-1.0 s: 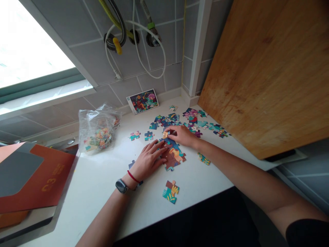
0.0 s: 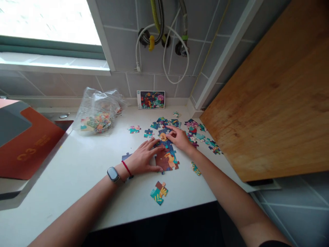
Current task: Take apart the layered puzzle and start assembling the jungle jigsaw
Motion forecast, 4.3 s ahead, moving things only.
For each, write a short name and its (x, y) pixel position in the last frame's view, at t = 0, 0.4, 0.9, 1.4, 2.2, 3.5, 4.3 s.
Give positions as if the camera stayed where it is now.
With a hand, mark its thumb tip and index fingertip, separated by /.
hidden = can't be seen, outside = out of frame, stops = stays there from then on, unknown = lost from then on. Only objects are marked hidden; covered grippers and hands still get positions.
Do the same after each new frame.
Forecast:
left hand: (162, 171)/(165, 148) (162, 171)/(165, 149) (158, 155)/(162, 147) (151, 144)/(157, 145) (122, 130)/(133, 136) (114, 189)/(126, 169) (112, 188)/(123, 169)
right hand: (166, 135)/(164, 128) (166, 136)/(165, 129) (166, 138)/(163, 135) (163, 143)/(158, 138) (166, 139)/(161, 137) (167, 152)/(169, 136) (153, 194)/(160, 181)

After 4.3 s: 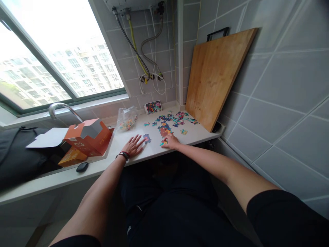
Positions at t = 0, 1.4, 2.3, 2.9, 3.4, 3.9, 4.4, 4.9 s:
teal, yellow and brown puzzle piece: (164, 143) (168, 137) (168, 130) (161, 123) (170, 123) stops
left hand: (142, 148)/(145, 139) (142, 147)/(146, 140) (148, 139)/(150, 134) (159, 123)/(160, 121) (154, 120)/(155, 120) (155, 120)/(157, 120) (158, 124)/(161, 124) (159, 125)/(162, 125)
right hand: (162, 147)/(164, 141) (168, 140)/(167, 139) (168, 127)/(168, 126) (161, 122)/(162, 121) (168, 118)/(168, 119) (170, 120)/(169, 121) stops

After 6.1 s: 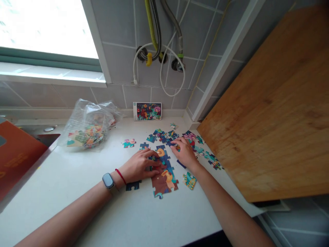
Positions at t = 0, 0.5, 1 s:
left hand: (160, 172)/(161, 167) (158, 173)/(160, 168) (157, 175)/(158, 150)
right hand: (172, 146)/(170, 143) (173, 146)/(170, 144) (168, 158)/(170, 159)

